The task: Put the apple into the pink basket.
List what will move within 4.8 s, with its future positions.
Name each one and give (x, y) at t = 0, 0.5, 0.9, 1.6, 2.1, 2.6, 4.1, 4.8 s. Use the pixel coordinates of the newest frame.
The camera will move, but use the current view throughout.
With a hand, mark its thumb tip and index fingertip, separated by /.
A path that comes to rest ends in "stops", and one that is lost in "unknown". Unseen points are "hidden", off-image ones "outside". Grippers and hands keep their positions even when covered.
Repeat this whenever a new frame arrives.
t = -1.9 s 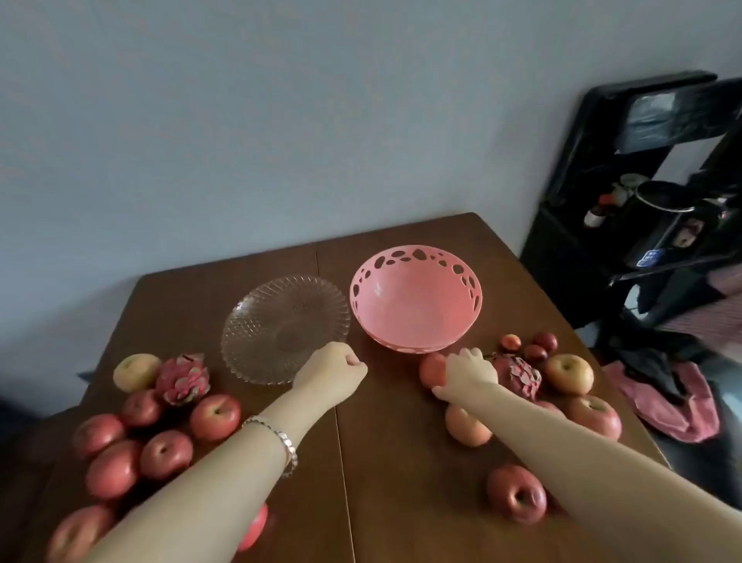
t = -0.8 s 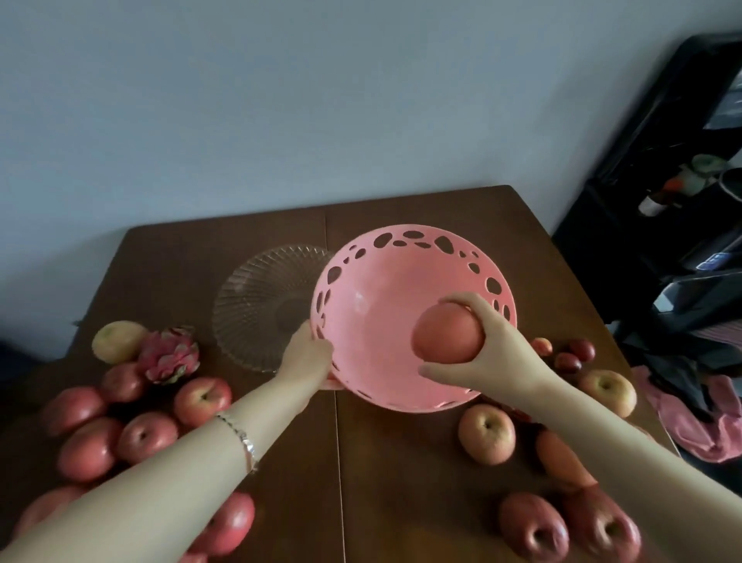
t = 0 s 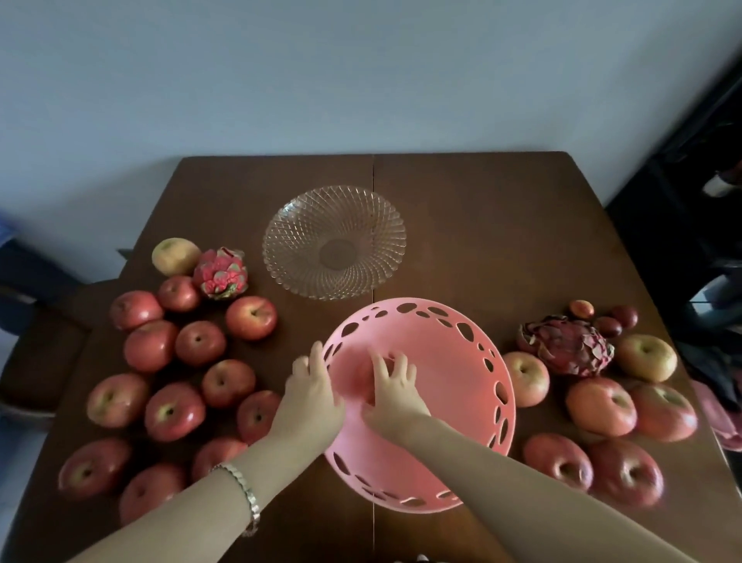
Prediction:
yellow-orange apple: (523, 378) (523, 378) (527, 386) (430, 371) stops
dark red apple: (556, 463) (556, 463) (556, 463) (556, 463) (556, 463) (564, 470) (383, 420) (389, 425)
dark red apple: (625, 472) (625, 472) (625, 472) (625, 472) (625, 472) (621, 468) (437, 430) (437, 430)
red-orange apple: (601, 406) (601, 406) (601, 406) (601, 406) (601, 406) (601, 406) (601, 406) (541, 396)
left hand: (330, 395)/(317, 346) (388, 408)/(396, 359) (393, 389)/(405, 347) (393, 391)/(401, 341) (476, 386)/(485, 353) (556, 500)/(562, 443) (385, 413)/(372, 392) (521, 417)/(508, 369)
right hand: (372, 404)/(372, 349) (522, 345)/(501, 304) (526, 409)/(500, 358) (438, 393)/(417, 335) (571, 392)/(561, 367) (592, 485)/(618, 457) (497, 385)/(496, 356) (507, 433)/(543, 349)

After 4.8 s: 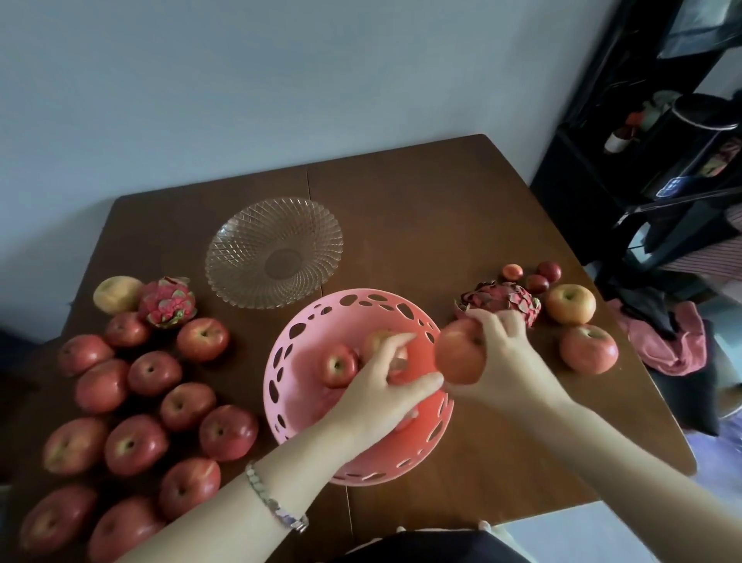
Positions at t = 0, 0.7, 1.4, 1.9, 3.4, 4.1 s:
red-orange apple: (463, 351) (308, 375) (297, 382) stops
large red-green apple: (588, 349) (588, 349) (583, 343) (567, 315) (338, 444) (314, 441)
yellow apple: (570, 304) (570, 304) (570, 304) (570, 304) (389, 417) (373, 441)
left hand: (439, 370)/(425, 332) (335, 395)/(311, 361) (429, 342)/(425, 320) (563, 318)/(542, 299) (345, 418)/(345, 391) (350, 461)/(317, 390)
right hand: (437, 390)/(460, 309) (384, 418)/(376, 371) (553, 353)/(594, 324) (536, 334)/(567, 279) (372, 450)/(378, 389) (335, 477)/(374, 410)

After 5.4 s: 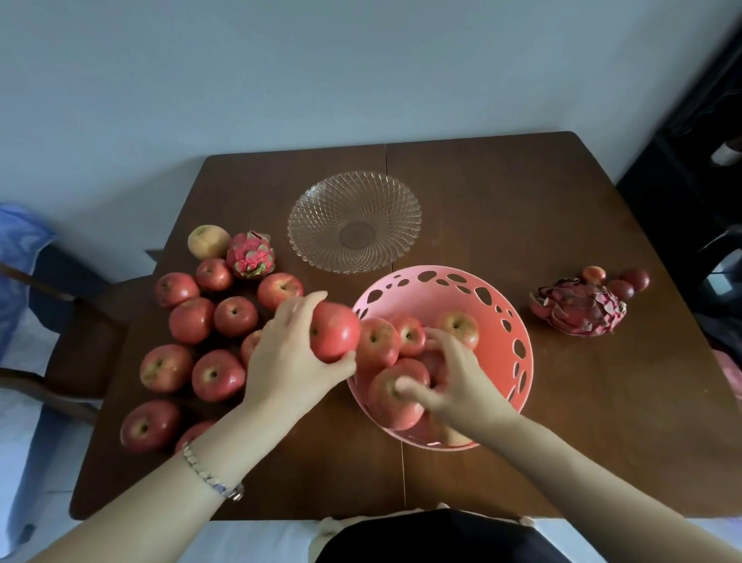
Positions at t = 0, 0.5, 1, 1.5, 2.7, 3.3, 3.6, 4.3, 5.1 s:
deep red apple: (330, 331) (516, 356) (495, 376) (494, 380) (488, 347) (511, 313) (497, 321) (486, 328) (481, 329)
red apple: (196, 438) (196, 438) (196, 438) (196, 438) (284, 397) (538, 354) (504, 362) (508, 377) (501, 384)
left hand: (355, 353)/(328, 287) (478, 400)/(459, 359) (473, 416)/(453, 378) (474, 416)/(456, 371) (309, 409)/(282, 363) (528, 394)/(526, 319) (509, 394)/(500, 333) (537, 399)/(486, 347) (325, 332)/(312, 298)
right hand: (385, 380)/(416, 330) (499, 354)/(505, 326) (489, 360)/(499, 363) (504, 417)/(464, 348) (497, 375)/(469, 318) (501, 347)/(499, 290) (498, 356)/(481, 295) (498, 345)/(469, 304) (463, 328)/(459, 297)

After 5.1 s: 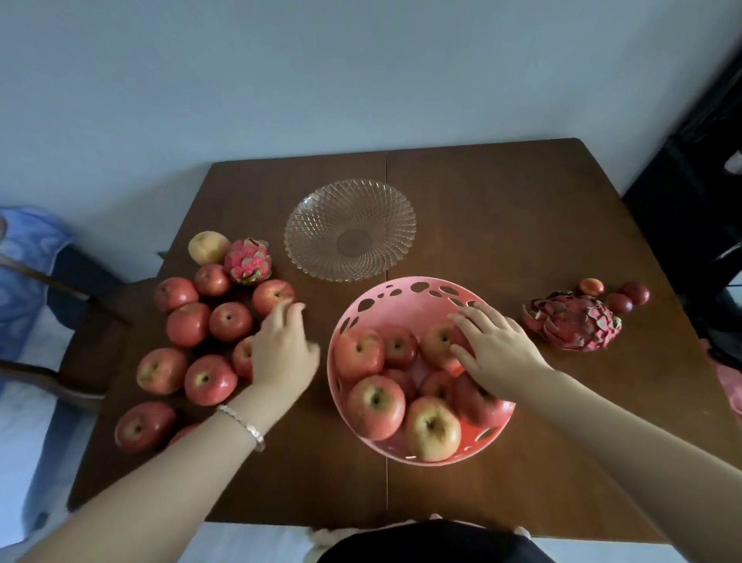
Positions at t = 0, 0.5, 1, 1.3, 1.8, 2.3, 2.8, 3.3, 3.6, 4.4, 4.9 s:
red apple: (247, 358) (281, 320) (451, 305) (442, 298) stops
red apple with yellow patch: (274, 297) (274, 297) (274, 297) (274, 297) (280, 296) (392, 285) (400, 309) (397, 306) (394, 306) stops
large dragon fruit: (573, 322) (573, 322) (573, 322) (573, 322) (573, 322) (573, 322) (573, 322) (573, 322) (555, 317) (404, 344) (422, 346)
left hand: (311, 341)/(300, 307) (303, 337)/(282, 301) (437, 315)/(459, 285) (418, 316)/(438, 258) (290, 318)/(290, 278) (393, 313)/(410, 260) (408, 333)/(414, 292) (408, 322)/(405, 283) (401, 318)/(377, 280) (369, 328)/(356, 300) (536, 278)/(540, 274)
right hand: (447, 342)/(446, 309) (448, 344)/(445, 309) (459, 343)/(462, 295) (437, 318)/(441, 275) (424, 322)/(428, 286) (422, 319)/(426, 282) (421, 317)/(428, 281) (503, 282)/(510, 252) (552, 346)/(549, 289) (384, 371)/(399, 314) (577, 306)/(578, 296)

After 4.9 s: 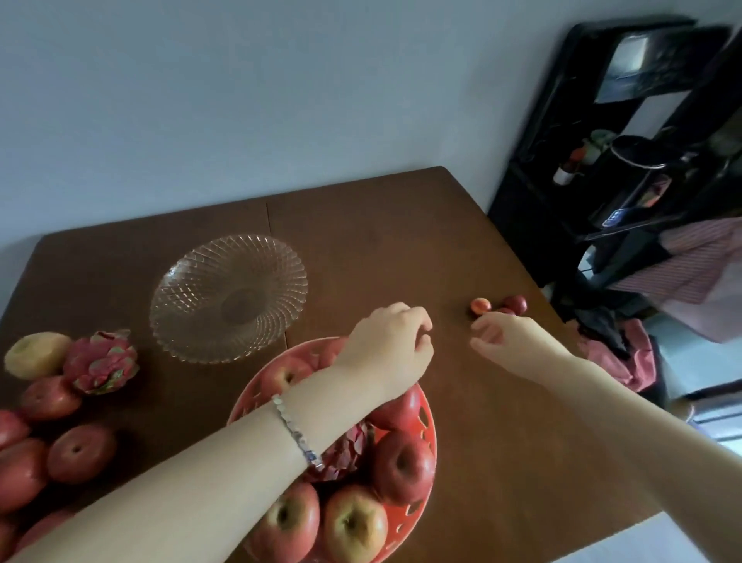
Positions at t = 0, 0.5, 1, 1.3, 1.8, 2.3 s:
small orange-red plum: (480, 306) (483, 305) (486, 306) (439, 317) (312, 374) (325, 382)
dark red plum: (504, 312) (505, 317) (530, 306) (515, 312) (390, 393) (352, 392)
dark red plum: (515, 305) (519, 301) (524, 323) (529, 343) (415, 434) hidden
left hand: (424, 330)/(428, 322) (480, 307)/(479, 287) (494, 310)/(488, 296) (460, 326)/(451, 298) (319, 386)/(323, 356) (315, 407)/(326, 361)
right hand: (469, 339)/(469, 327) (500, 327)/(494, 303) (517, 306)/(513, 308) (502, 309)/(501, 334) (372, 408)/(375, 396) (354, 413)/(345, 365)

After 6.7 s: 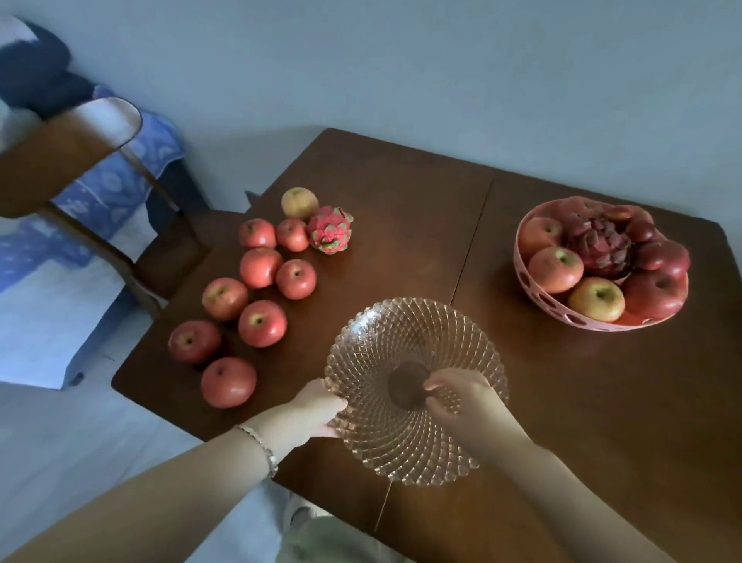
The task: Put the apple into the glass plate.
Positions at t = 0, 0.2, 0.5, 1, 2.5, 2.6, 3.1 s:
bright red apple: (262, 323) (262, 323) (259, 319) (335, 327) (414, 377) stops
red-yellow streaked apple: (225, 298) (225, 298) (223, 291) (236, 294) (448, 331) (440, 330) (432, 330)
right hand: (427, 395)/(418, 380) (337, 350)/(338, 332) (229, 327)/(272, 288) (296, 336)/(338, 295) (436, 316)/(454, 325) (430, 319)/(455, 323) (429, 325)/(457, 324)

